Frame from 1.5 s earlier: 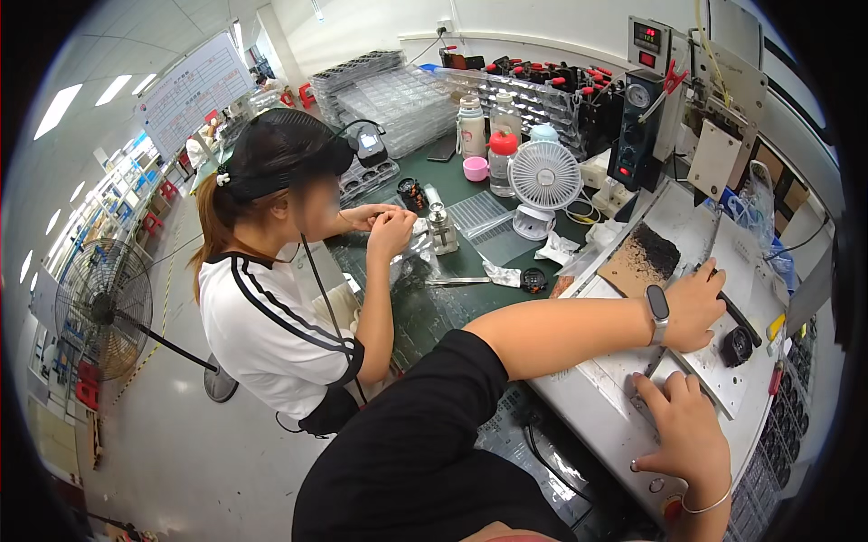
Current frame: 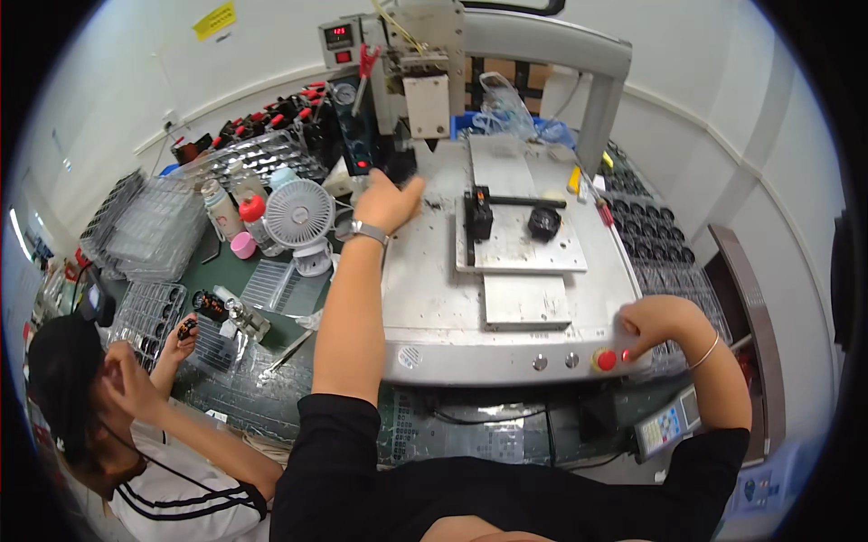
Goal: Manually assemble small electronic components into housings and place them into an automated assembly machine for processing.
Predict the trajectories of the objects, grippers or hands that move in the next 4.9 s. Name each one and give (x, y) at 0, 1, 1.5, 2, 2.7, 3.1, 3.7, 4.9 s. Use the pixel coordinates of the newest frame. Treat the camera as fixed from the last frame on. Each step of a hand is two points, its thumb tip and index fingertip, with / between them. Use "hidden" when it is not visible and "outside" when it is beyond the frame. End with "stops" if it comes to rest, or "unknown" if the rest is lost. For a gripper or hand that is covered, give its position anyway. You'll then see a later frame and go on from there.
cardboard piece with black residue: (396, 173) (420, 211) (406, 223) stops
round black housing with orange tab: (483, 209) (483, 209) (483, 209) (483, 209) (483, 209) (483, 209) (485, 171) (457, 191)
round black housing with orange tab: (544, 221) (531, 189) (529, 187) (491, 227) (497, 212) (508, 195) (500, 177) hidden
left hand: (419, 184)/(371, 179) (446, 223)/(412, 209) (439, 212)/(420, 168) (484, 219)/(484, 214) (478, 217)/(480, 207) (477, 221)/(464, 199) (475, 187)/(466, 188) (461, 176)/(469, 184)
right hand: (628, 359)/(636, 329) (523, 205)/(533, 175) (524, 196)/(535, 167) (494, 242)/(495, 202) (497, 233)/(502, 189) (504, 212)/(517, 171) (493, 191)/(510, 160) (488, 198)/(483, 175)

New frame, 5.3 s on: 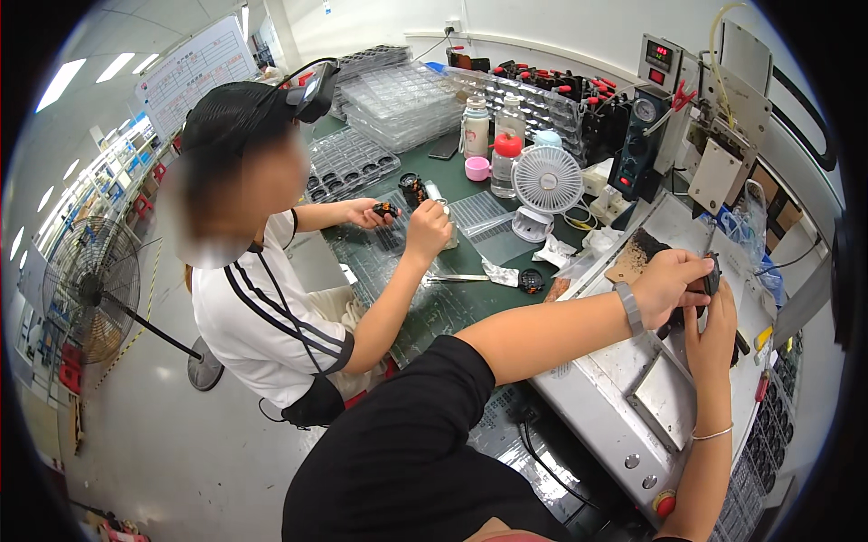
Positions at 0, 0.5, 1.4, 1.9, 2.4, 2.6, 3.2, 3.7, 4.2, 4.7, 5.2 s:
round black housing with orange tab: (712, 274) (708, 262) (710, 273) (716, 269) (717, 286) (717, 279) (715, 276) (717, 283) (714, 277) (708, 278) (707, 257)
left hand: (707, 260)/(707, 270) (708, 262)/(704, 267) (711, 283)/(709, 269) (715, 283)/(717, 277) (713, 299)/(713, 296) (714, 290)/(715, 284) (713, 287)/(714, 287) (715, 295)/(714, 296) (714, 286)/(717, 286) (708, 289)/(712, 293) (700, 278)/(703, 264)
right hand: (695, 306)/(711, 278) (689, 318)/(706, 291) (684, 327)/(717, 281) (684, 329)/(718, 283) (684, 327)/(725, 280) (687, 327)/(721, 280) (687, 327)/(723, 281) (688, 330)/(723, 285) (692, 332)/(721, 292) (685, 333)/(717, 288) (685, 332)/(710, 285)

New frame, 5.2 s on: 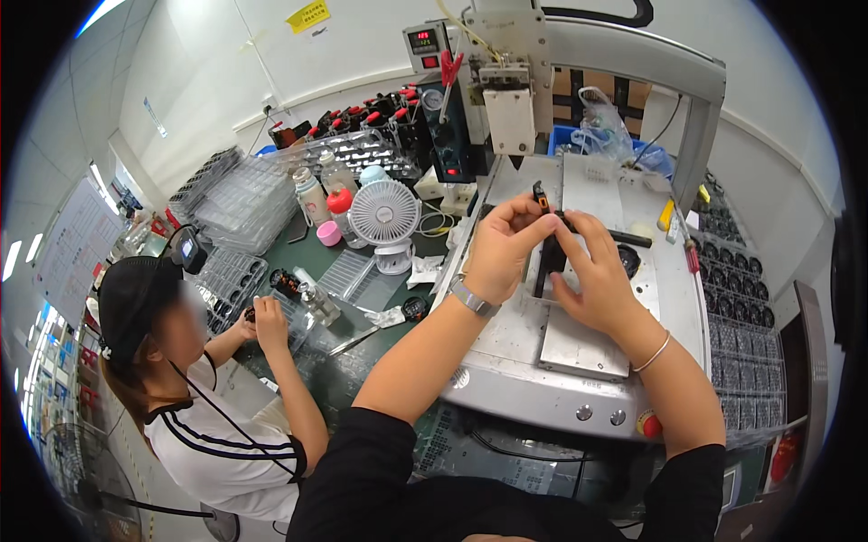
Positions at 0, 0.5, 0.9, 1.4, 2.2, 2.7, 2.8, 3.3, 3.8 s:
round black housing with orange tab: (541, 199) (501, 189) (351, 354) (355, 382) stops
left hand: (546, 223)/(542, 207) (520, 201)/(506, 198) (368, 360)/(353, 353) (340, 408)/(275, 359) outside outside outside (598, 424)/(600, 400) (572, 254)/(560, 217)
right hand: (563, 277)/(557, 223) (555, 297)/(536, 288) (569, 495)/(558, 461) (563, 453)/(588, 414) (565, 436)/(589, 408) (570, 434)/(594, 406) (564, 436)/(589, 408) (560, 437)/(582, 412) (566, 430)/(583, 415)

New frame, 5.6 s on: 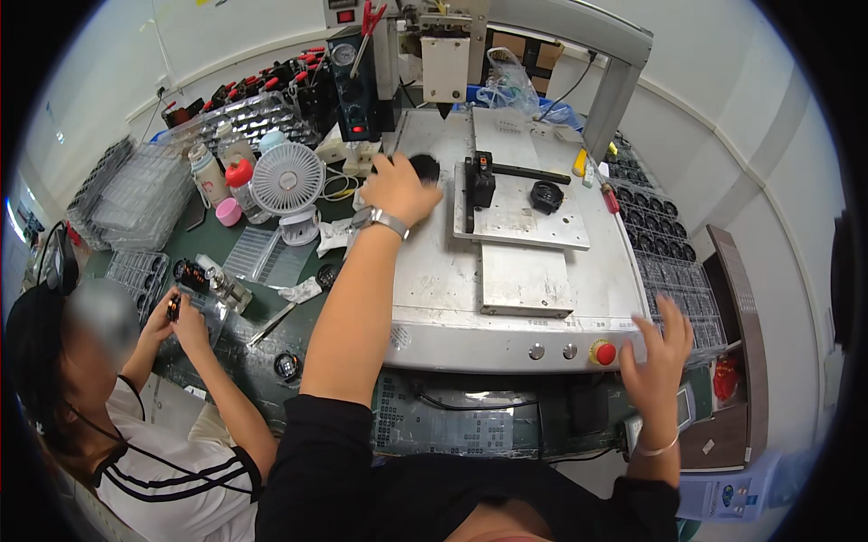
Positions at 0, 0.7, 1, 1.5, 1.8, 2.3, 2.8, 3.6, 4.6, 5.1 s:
cardboard piece with black residue: (411, 180) (397, 197) stops
round black housing with orange tab: (483, 175) (483, 175) (483, 175) (483, 175) (483, 175) (483, 175) (482, 173) (467, 135) (347, 295) (312, 350)
round black housing with orange tab: (547, 196) (542, 167) (510, 190) (496, 204) (509, 182) (523, 173) (524, 158) (488, 179) (478, 159) (478, 159)
left hand: (436, 185)/(392, 153) (460, 194)/(458, 164) (493, 197)/(480, 167) (484, 198)/(494, 178) (488, 192)/(486, 174) (473, 181)/(469, 169) (487, 182)/(471, 178) (472, 154)/(461, 150) (308, 340)/(285, 340) (557, 255)/(558, 212)
right hand: (636, 347)/(642, 318) (529, 177)/(541, 142) (501, 213)/(508, 148) (493, 230)/(500, 169) (500, 211)/(508, 161) (511, 188)/(522, 151) (512, 175)/(521, 141) (480, 197)/(484, 166) (635, 348)/(650, 328) (547, 190)/(553, 165)

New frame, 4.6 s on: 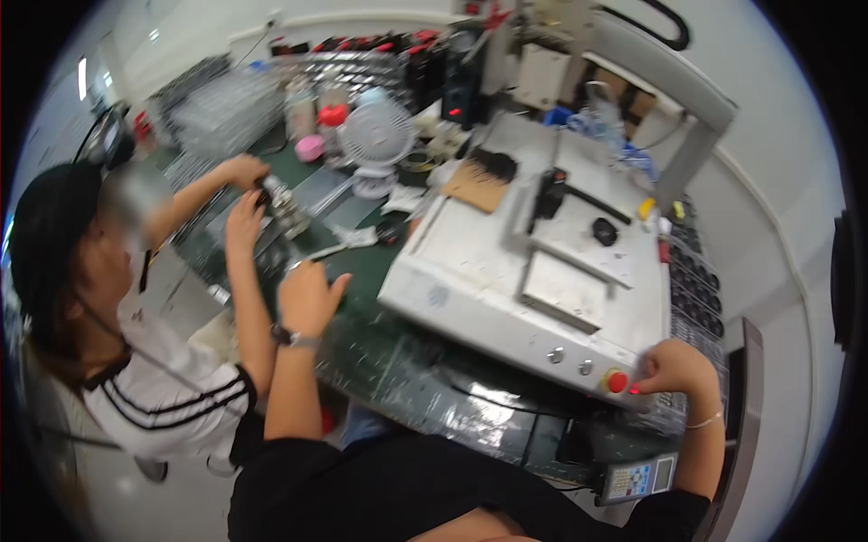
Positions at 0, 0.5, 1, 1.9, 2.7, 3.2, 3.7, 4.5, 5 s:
round black housing with orange tab: (400, 251) (347, 292) stops
round black housing with orange tab: (553, 190) (553, 190) (553, 190) (553, 190) (553, 190) (556, 184) (558, 180) (441, 111) (313, 292)
round black housing with orange tab: (604, 232) (605, 214) (601, 208) (602, 210) (590, 206) (614, 192) (591, 171) (553, 189) (553, 189)
left hand: (347, 280)/(325, 274) (597, 280)/(609, 242) (584, 276)/(590, 246) (584, 278)/(589, 248) (585, 210)/(578, 181) (592, 193)/(583, 158) (567, 187)/(548, 186) (469, 114)/(442, 128) (324, 297)/(308, 299)
right hand: (640, 391)/(659, 378) (605, 222)/(616, 202) (602, 212)/(607, 196) (604, 211)/(612, 195) (592, 223)/(603, 182) (601, 210)/(623, 171) (580, 181)/(602, 159) (563, 207)/(576, 171) (565, 199)/(572, 181)

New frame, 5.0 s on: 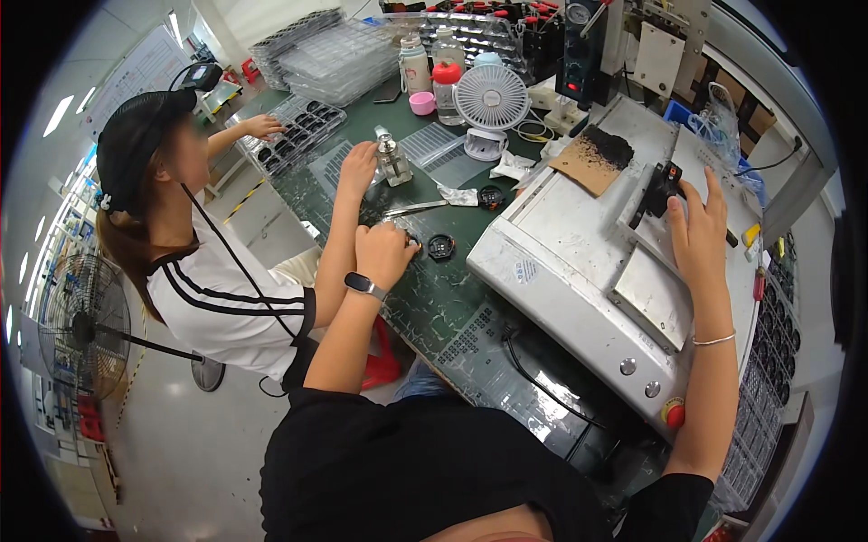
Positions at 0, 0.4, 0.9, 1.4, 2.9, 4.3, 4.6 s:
round black housing with orange tab: (406, 241) (405, 242) (409, 239) (442, 237) (393, 234) stops
left hand: (416, 248)/(399, 247) (416, 253)/(399, 230) (412, 257)/(407, 233) (446, 251)/(432, 232) (698, 336)/(708, 328) (679, 356)/(721, 339) (678, 358)/(720, 340)
right hand: (677, 199)/(687, 182) (674, 200)/(686, 189) (672, 202)/(692, 179) (670, 201)/(689, 176) (659, 234)/(665, 238) (647, 257)/(645, 203) (648, 257)/(646, 203)

